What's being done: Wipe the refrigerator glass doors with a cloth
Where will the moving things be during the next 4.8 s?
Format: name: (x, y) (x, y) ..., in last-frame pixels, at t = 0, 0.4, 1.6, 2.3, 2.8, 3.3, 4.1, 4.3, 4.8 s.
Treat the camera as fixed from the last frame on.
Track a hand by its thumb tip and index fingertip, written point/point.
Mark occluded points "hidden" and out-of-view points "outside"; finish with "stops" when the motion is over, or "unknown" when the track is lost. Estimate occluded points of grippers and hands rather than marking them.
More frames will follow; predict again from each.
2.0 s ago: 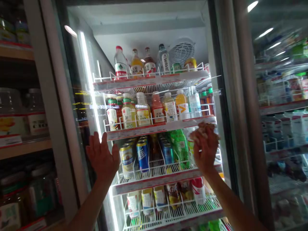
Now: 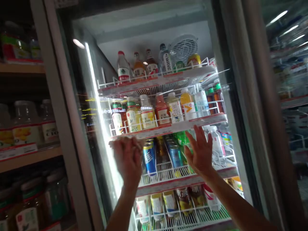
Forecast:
crumpled beige patterned cloth: (127, 144) (140, 140) (142, 134) (145, 124) (164, 116) (160, 122) (122, 166) (144, 176) (120, 172)
left hand: (137, 149)/(132, 138) (146, 147)/(144, 136) (148, 141)/(145, 129) (150, 132)/(148, 121) (167, 124)/(165, 112) (165, 130)/(161, 119) (132, 174)/(128, 163) (145, 182)/(144, 170) (134, 180)/(131, 169)
right hand: (185, 145)/(187, 131) (184, 145)/(185, 131) (184, 134)/(184, 119) (188, 125)/(185, 111) (200, 115)/(199, 101) (211, 109)/(212, 95) (218, 110)/(218, 95) stops

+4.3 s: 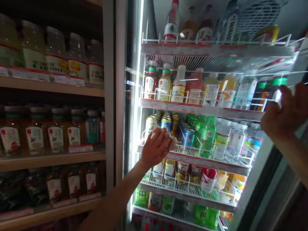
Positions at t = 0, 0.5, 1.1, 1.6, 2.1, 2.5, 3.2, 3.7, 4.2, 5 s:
crumpled beige patterned cloth: (164, 138) (145, 127) (156, 119) (147, 126) (149, 144) (145, 136) (156, 122) (159, 107) (169, 93) (208, 126)
left hand: (163, 143)/(166, 133) (154, 138)/(155, 128) (167, 133)/(168, 123) (157, 141)/(159, 133) (154, 154)/(156, 145) (152, 148)/(153, 137) (158, 130)/(159, 120) (167, 116)/(167, 105) (178, 104)/(178, 92) (201, 126)/(209, 116)
right hand: (264, 106)/(278, 87) (268, 104)/(280, 86) (250, 123)/(259, 108) (252, 126)/(259, 111) (251, 126)/(258, 111) (251, 126)/(258, 111) (252, 127)/(258, 112) (251, 126)/(258, 111) (252, 126)/(259, 112) (253, 126)/(257, 113)

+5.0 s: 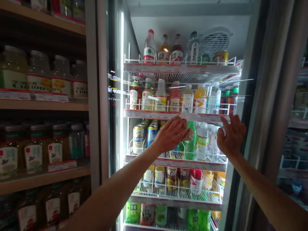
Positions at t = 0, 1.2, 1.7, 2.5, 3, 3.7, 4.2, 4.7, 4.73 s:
crumpled beige patterned cloth: (184, 132) (139, 132) (148, 170) (139, 130) (173, 125) (149, 93) (153, 91) (155, 94) (160, 97)
left hand: (179, 132)/(184, 123) (143, 142)/(145, 132) (144, 167)/(150, 162) (140, 137)/(143, 128) (168, 125)/(173, 116) (155, 102)/(154, 90) (163, 100)/(162, 89) (163, 103)/(162, 92) (165, 105)/(164, 94)

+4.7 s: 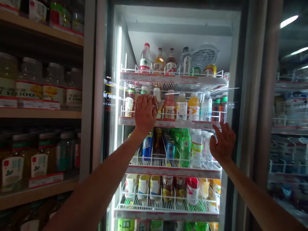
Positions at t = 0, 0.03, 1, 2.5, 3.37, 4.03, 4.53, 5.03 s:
crumpled beige patterned cloth: (151, 103) (156, 106) (152, 118) (221, 113) (181, 124) (231, 122) (217, 135) (193, 149)
left hand: (159, 112)/(158, 102) (160, 114)/(160, 103) (158, 127)/(159, 116) (154, 126)/(149, 111) (154, 127)/(148, 112) (153, 127)/(148, 112) (150, 131)/(147, 118) (150, 138)/(147, 124)
right hand: (212, 136)/(213, 125) (212, 136)/(213, 126) (212, 136)/(213, 126) (217, 116)/(217, 107) (187, 130)/(180, 122) (214, 128)/(218, 114) (203, 143)/(203, 131) (191, 161)/(185, 150)

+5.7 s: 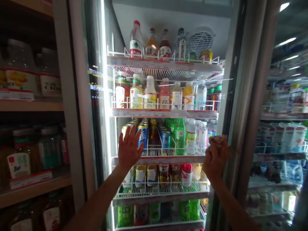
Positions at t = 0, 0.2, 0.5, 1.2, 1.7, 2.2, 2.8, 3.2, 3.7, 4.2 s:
crumpled beige patterned cloth: (218, 142) (181, 154) (210, 149) (184, 172) (199, 162) (193, 148) (190, 133) (169, 143) (151, 151) (117, 164)
right hand: (205, 151)/(205, 140) (183, 165)/(176, 155) (199, 158)/(199, 147) (186, 184)/(179, 174) (190, 171)/(189, 161) (185, 158)/(183, 149) (182, 147)/(181, 136) (165, 158)/(160, 148) (152, 168)/(143, 161) (122, 180)/(107, 176)

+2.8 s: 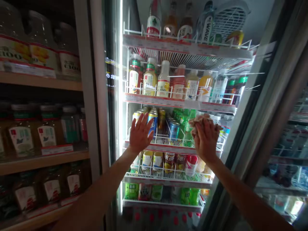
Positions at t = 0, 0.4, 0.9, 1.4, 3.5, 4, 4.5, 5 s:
crumpled beige patterned cloth: (204, 124) (180, 133) (161, 139) (128, 147) (229, 118) (242, 116) (234, 91) (198, 88)
left hand: (153, 131)/(154, 118) (142, 147)/(145, 136) (126, 160)/(127, 147) (109, 181)/(112, 165) (152, 130)/(149, 117) unknown
right hand: (193, 138)/(195, 127) (174, 147)/(171, 137) (161, 155)/(153, 147) (133, 161)/(120, 155) (214, 130)/(217, 119) (226, 123)/(234, 111) (218, 100)/(226, 84) (189, 99)/(189, 84)

